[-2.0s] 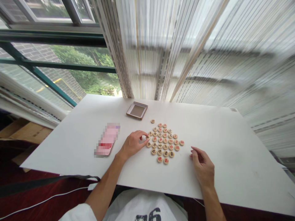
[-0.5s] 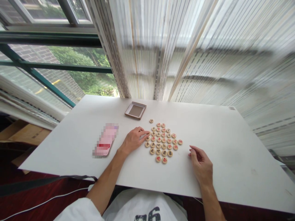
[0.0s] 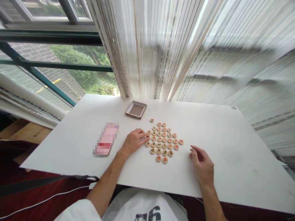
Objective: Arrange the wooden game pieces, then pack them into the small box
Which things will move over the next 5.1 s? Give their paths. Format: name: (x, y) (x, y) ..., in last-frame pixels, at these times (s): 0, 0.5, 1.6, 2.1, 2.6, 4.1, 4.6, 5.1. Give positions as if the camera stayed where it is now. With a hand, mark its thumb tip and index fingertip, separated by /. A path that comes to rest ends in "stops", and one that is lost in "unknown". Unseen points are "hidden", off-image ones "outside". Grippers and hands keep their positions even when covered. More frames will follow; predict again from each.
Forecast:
round wooden game piece with black character: (152, 120) (152, 120) (152, 120) (151, 120) (159, 132) (152, 157) (149, 156) (149, 156)
left hand: (149, 138)/(149, 136) (149, 147)/(149, 143) (147, 138)/(148, 134) (153, 121)/(154, 118) (163, 136)/(163, 130) (152, 162)/(152, 154) (150, 160)/(151, 153) (149, 160)/(150, 153)
right hand: (193, 150)/(192, 146) (192, 150)/(192, 146) (185, 149)/(182, 141) (187, 147)/(186, 142) (185, 145)/(184, 140) (154, 160)/(153, 156) (151, 157)/(151, 155) (150, 153)/(150, 155)

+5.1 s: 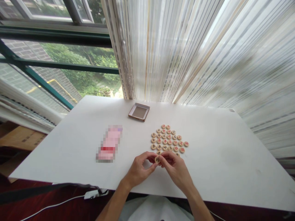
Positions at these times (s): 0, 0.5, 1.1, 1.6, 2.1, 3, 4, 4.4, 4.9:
left hand: (157, 164)/(158, 157) (156, 162)/(157, 154) (159, 163)/(157, 158) (155, 159)/(159, 156) (158, 164)/(159, 155) (159, 164)/(161, 156) (162, 160)/(160, 155) (159, 156)/(162, 154) (159, 160)/(161, 153)
right hand: (159, 157)/(158, 159) (160, 161)/(158, 156) (160, 165)/(157, 159) (162, 165)/(158, 157) (163, 164)/(160, 157) (165, 160)/(161, 157) (163, 163)/(160, 156) (163, 162)/(162, 155) (163, 161)/(161, 153)

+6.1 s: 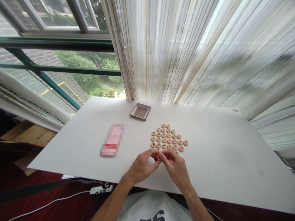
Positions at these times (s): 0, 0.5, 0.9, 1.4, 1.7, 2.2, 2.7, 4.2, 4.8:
round wooden game piece with black character: (159, 156) (150, 147) (143, 144) (146, 140) (148, 137) stops
small white cardboard box tray: (140, 112) (140, 112) (140, 112) (140, 112) (140, 112) (140, 112) (140, 112) (165, 153) (174, 167)
brown printed box lid: (140, 114) (140, 114) (140, 114) (140, 114) (140, 114) (140, 114) (140, 114) (176, 147) (187, 165)
left hand: (160, 161)/(161, 154) (150, 151)/(149, 145) (144, 147)/(144, 143) (146, 142)/(147, 137) (148, 140)/(149, 135) (148, 140)/(149, 135) (145, 125)/(146, 120) (156, 137)/(157, 134) (167, 149)/(171, 147)
right hand: (161, 154)/(159, 154) (170, 152)/(168, 150) (189, 153)/(188, 150) (196, 155)/(195, 152) (196, 155)/(195, 152) (196, 154)/(195, 152) (196, 155)/(195, 152) (175, 168)/(175, 148) (192, 169)/(167, 148)

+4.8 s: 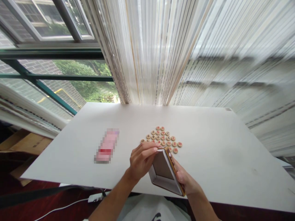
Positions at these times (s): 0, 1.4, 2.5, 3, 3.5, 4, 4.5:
small white cardboard box tray: (164, 170) (131, 153) (133, 153) (137, 155) (138, 171) (134, 167) (134, 167)
brown printed box lid: (174, 168) (158, 116) stops
left hand: (156, 152)/(159, 150) (121, 145)/(120, 142) (122, 146)/(122, 142) (126, 150)/(125, 143) (129, 166)/(128, 154) (130, 181)/(123, 154) (123, 156)/(117, 141)
right hand: (179, 172)/(158, 152) (157, 115)/(160, 110) (160, 114)/(169, 114) (167, 129)/(168, 130) (146, 190)/(146, 176) (142, 181)/(141, 168) (155, 174)/(151, 168)

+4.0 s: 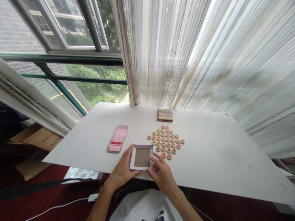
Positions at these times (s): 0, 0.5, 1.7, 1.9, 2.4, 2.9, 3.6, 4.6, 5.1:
round wooden game piece with black character: (149, 138) (149, 138) (147, 134) (141, 140) (143, 138) (149, 135) (139, 149) (139, 148) (138, 146)
left hand: (138, 170)/(133, 145) (134, 145)/(130, 133) (147, 137)/(149, 131) (141, 142)/(143, 136) (143, 141)/(144, 135) (150, 137)/(151, 134) (139, 151)/(140, 146) (140, 150)/(140, 144) (139, 149)/(140, 144)
right hand: (149, 169)/(149, 158) (162, 162)/(158, 158) (191, 153)/(191, 151) stops

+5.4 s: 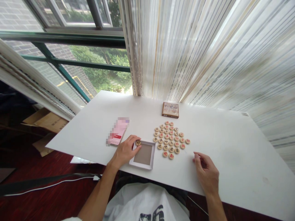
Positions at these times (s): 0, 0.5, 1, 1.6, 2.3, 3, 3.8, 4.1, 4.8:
left hand: (140, 145)/(141, 140) (141, 143)/(142, 140) (142, 144)/(142, 140) (141, 143)/(142, 140) (140, 144)/(142, 140) (140, 143)/(142, 141) (138, 142)/(142, 141) stops

